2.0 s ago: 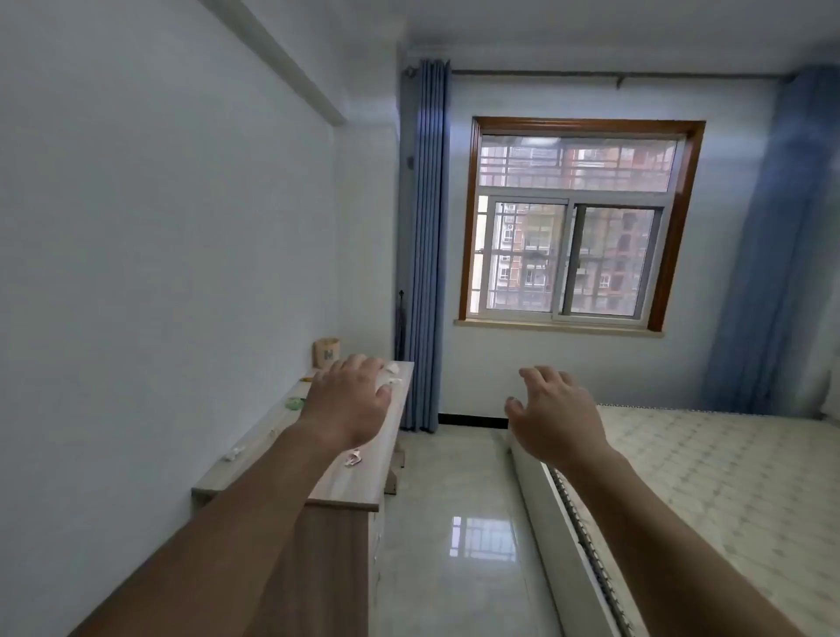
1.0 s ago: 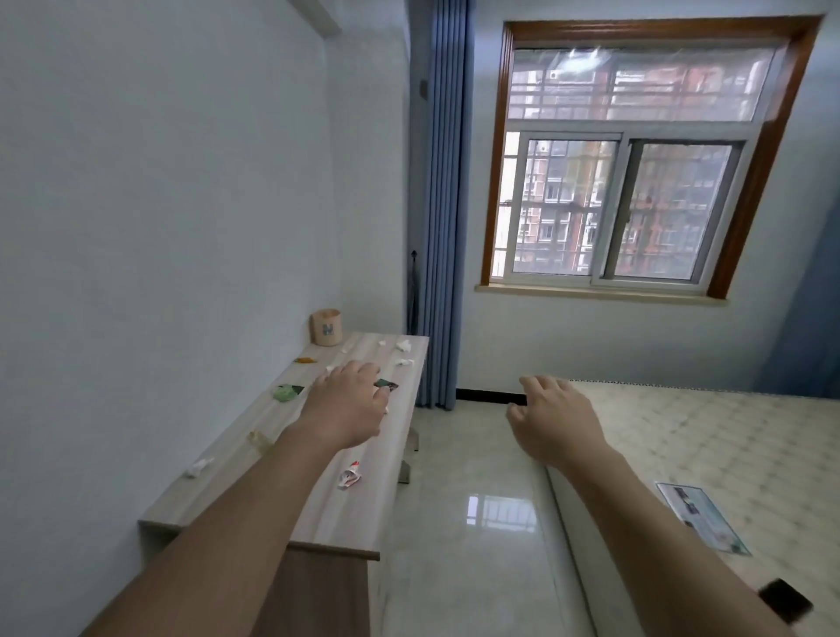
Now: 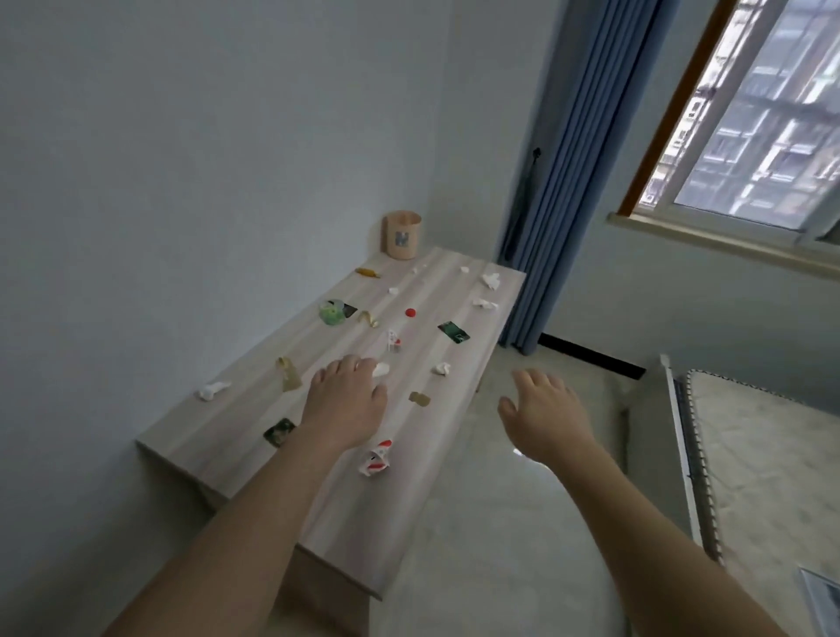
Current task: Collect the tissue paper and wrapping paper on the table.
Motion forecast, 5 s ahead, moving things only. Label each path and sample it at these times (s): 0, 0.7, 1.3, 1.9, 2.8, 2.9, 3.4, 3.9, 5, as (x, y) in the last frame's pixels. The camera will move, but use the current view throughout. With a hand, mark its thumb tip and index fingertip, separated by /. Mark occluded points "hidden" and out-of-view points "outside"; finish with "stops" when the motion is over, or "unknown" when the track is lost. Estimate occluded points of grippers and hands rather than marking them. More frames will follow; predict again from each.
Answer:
small brown wrapper: (419, 398) (419, 398) (419, 398) (415, 402) (399, 396) (395, 394) hidden hidden hidden
small square dark green packet: (280, 432) (280, 432) (280, 432) (280, 432) (280, 432) (280, 432) (280, 432) (288, 426) (263, 421)
red-stained white tissue: (381, 369) (381, 369) (381, 369) (381, 369) (381, 369) (381, 369) (355, 368) (347, 377) (336, 369)
left hand: (381, 380)/(375, 362) (361, 385)/(348, 375) (382, 441)/(369, 445) (373, 455)/(371, 456) (321, 440)/(326, 451) (312, 445)/(320, 445) (298, 418)/(284, 418) (298, 421)/(276, 421) (268, 420)/(262, 413)
right hand: (505, 392)/(514, 372) (426, 363)/(425, 353) (414, 398)/(415, 389) (414, 402)/(416, 402) (392, 394)/(390, 394) (387, 394)/(387, 392) (371, 374)/(362, 366) (353, 383)/(346, 372) (334, 373)/(343, 374)

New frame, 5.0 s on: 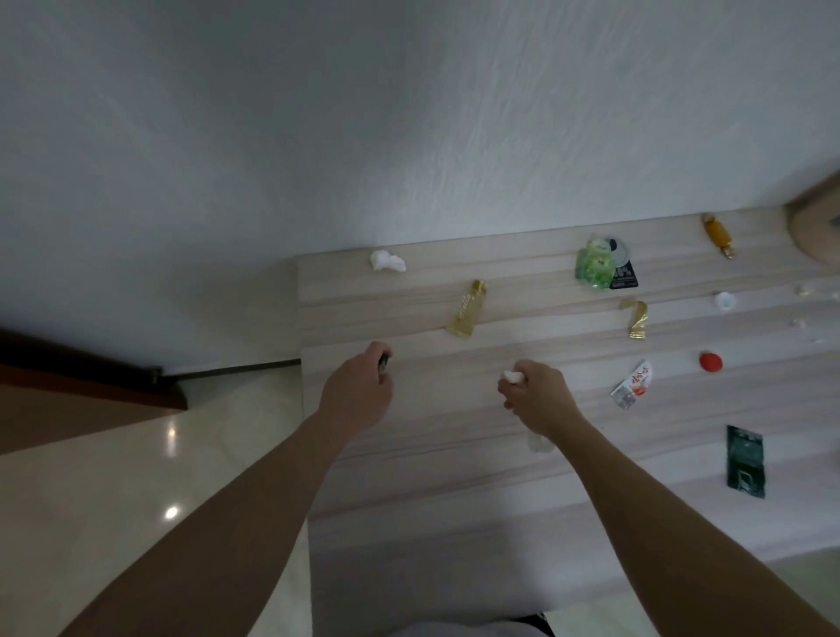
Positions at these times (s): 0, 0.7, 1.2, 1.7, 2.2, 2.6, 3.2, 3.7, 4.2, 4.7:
small square dark green packet: (383, 361) (374, 313) (385, 266) (395, 283) (401, 298) (418, 319) (464, 378) (551, 453) (667, 511) (834, 543)
red-stained white tissue: (512, 378) (496, 334) (475, 309) (471, 317) (482, 318) (512, 335) (591, 428) (743, 607) outside outside
small white tissue wad: (387, 261) (387, 261) (387, 261) (404, 279) hidden hidden hidden hidden hidden hidden
left hand: (384, 371)/(388, 354) (385, 324)/(375, 299) (382, 280)/(389, 245) (405, 287)/(395, 278) (407, 298)/(405, 289) (429, 326)/(424, 319) (480, 406)/(477, 394) (574, 521)/(578, 496) (725, 625)/(738, 610) outside
right hand: (505, 380)/(513, 395) (473, 342)/(491, 307) (449, 322)/(471, 280) (453, 318)/(466, 307) (479, 321)/(486, 324) (514, 339)/(511, 340) (592, 446)/(592, 438) outside/(747, 634) outside outside

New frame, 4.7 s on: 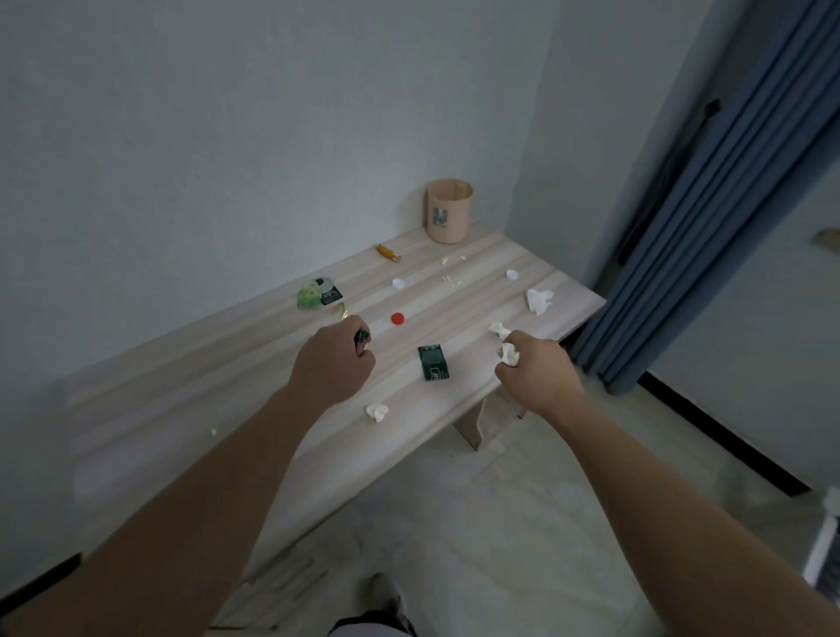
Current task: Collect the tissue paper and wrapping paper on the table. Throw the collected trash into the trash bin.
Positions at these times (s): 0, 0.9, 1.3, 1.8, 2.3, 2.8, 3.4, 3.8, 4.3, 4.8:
small square dark green packet: (361, 341) (436, 241) (450, 224) (451, 206) (438, 198) (453, 220) (453, 220) (453, 220) (453, 220) hidden
red-stained white tissue: (509, 353) (550, 238) (557, 207) (541, 206) (524, 187) (515, 190) (505, 179) (473, 173) (442, 182) hidden
left hand: (365, 349)/(363, 342) (449, 231)/(447, 227) (474, 207)/(472, 203) (472, 186)/(467, 182) (468, 175)/(454, 170) (466, 183)/(449, 170) (437, 180)/(423, 170) (414, 188)/(399, 180) (393, 198)/(376, 192) (398, 188)/(380, 181)
right hand: (508, 365)/(508, 359) (549, 243)/(549, 244) (557, 213)/(558, 213) (542, 208)/(540, 211) (522, 188)/(524, 191) (512, 195)/(519, 191) (504, 182)/(506, 182) (471, 174)/(472, 174) (442, 189)/(438, 177) (454, 172)/(451, 153)

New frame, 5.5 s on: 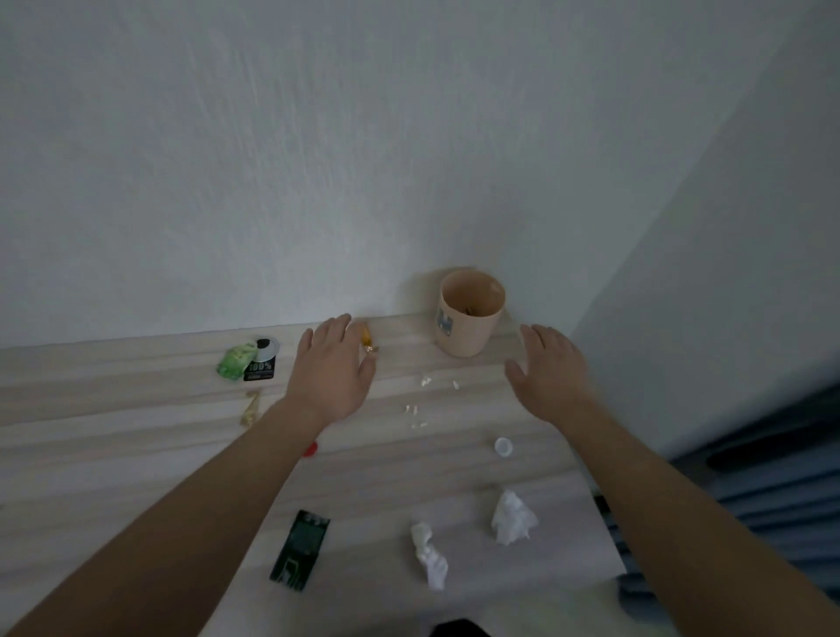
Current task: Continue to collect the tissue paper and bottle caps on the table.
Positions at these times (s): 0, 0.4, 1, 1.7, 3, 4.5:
large crumpled white tissue: (513, 517) (513, 517) (513, 517) (503, 524) (499, 449) hidden
long dark green packet: (301, 550) (301, 550) (301, 550) (301, 550) (306, 532) (281, 550)
white bottle cap: (503, 447) (503, 447) (503, 447) (503, 447) hidden (452, 470)
left hand: (371, 355)/(359, 326) (387, 447)/(377, 412) (430, 539)/(412, 502) (407, 547)/(411, 542) (316, 537)/(305, 514) (275, 544)/(274, 545)
right hand: (511, 360)/(527, 331) (520, 453)/(535, 418) (512, 521)/(513, 482) (506, 523)/(504, 521) (492, 454)/(499, 443) (444, 479)/(447, 475)

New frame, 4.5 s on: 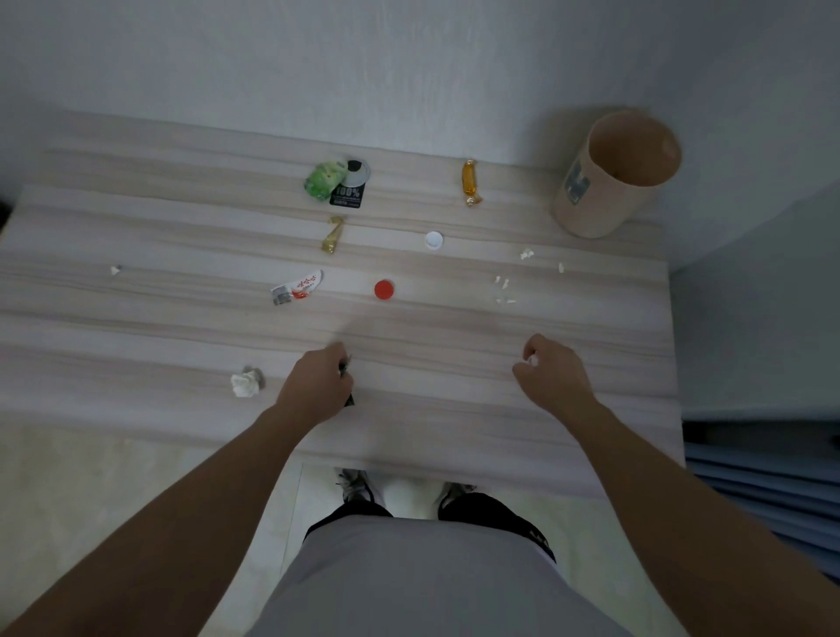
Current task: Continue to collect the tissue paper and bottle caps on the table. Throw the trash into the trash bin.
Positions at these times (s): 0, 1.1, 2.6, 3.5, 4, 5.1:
long dark green packet: (345, 374) (262, 381) (304, 316) (511, 234) (610, 136) (590, 181)
white tissue ball: (245, 382) (251, 377) (284, 320) (545, 238) (658, 132) hidden
red bottle cap: (383, 289) (383, 289) (414, 295) (681, 282) (731, 276) (722, 267)
left hand: (340, 371)/(339, 371) (259, 385)/(250, 377) (292, 321)/(280, 318) (549, 247)/(541, 239) (651, 138)/(659, 130) (635, 131)/(631, 81)
right hand: (522, 365)/(525, 361) (371, 338)/(399, 303) (397, 298)/(420, 292) (672, 283)/(693, 285) (718, 274)/(738, 280) (708, 265)/(726, 272)

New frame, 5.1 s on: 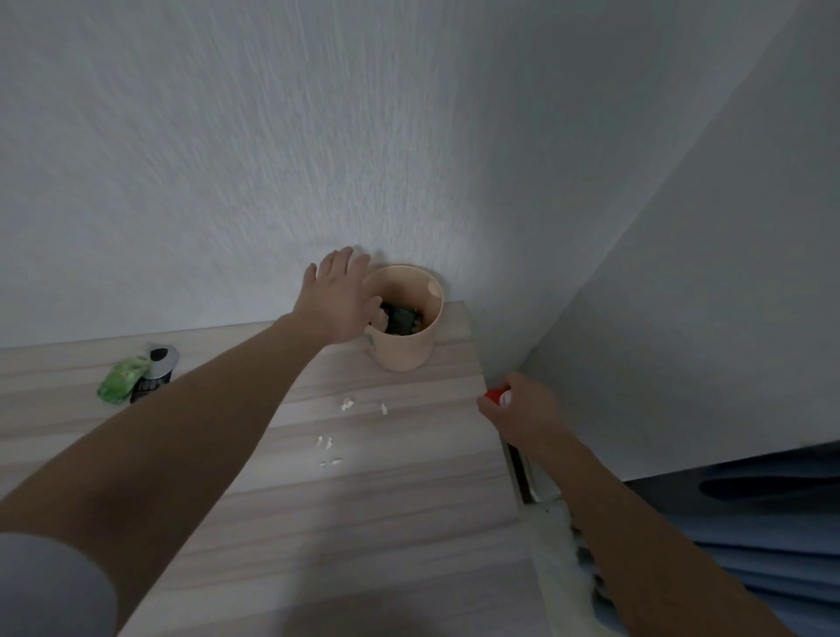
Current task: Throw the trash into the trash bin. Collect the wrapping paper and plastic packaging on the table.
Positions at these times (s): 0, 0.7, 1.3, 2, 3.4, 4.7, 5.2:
red bottle cap: (496, 393) (404, 300) hidden hidden hidden hidden hidden
narrow gold wrapper: (130, 439) (130, 439) (130, 439) (130, 439) (130, 439) (131, 432) (154, 424)
left hand: (377, 296)/(364, 254) (250, 328)/(228, 290) (233, 343)/(209, 305) (90, 440)/(71, 395) (83, 527)/(87, 500) (110, 446)/(103, 433) (131, 434)/(139, 427)
right hand: (480, 396)/(499, 398) (395, 308)/(409, 294) (393, 282)/(404, 246) (313, 370)/(341, 324) (233, 438)/(245, 401) (251, 401)/(257, 393) (262, 358)/(283, 336)

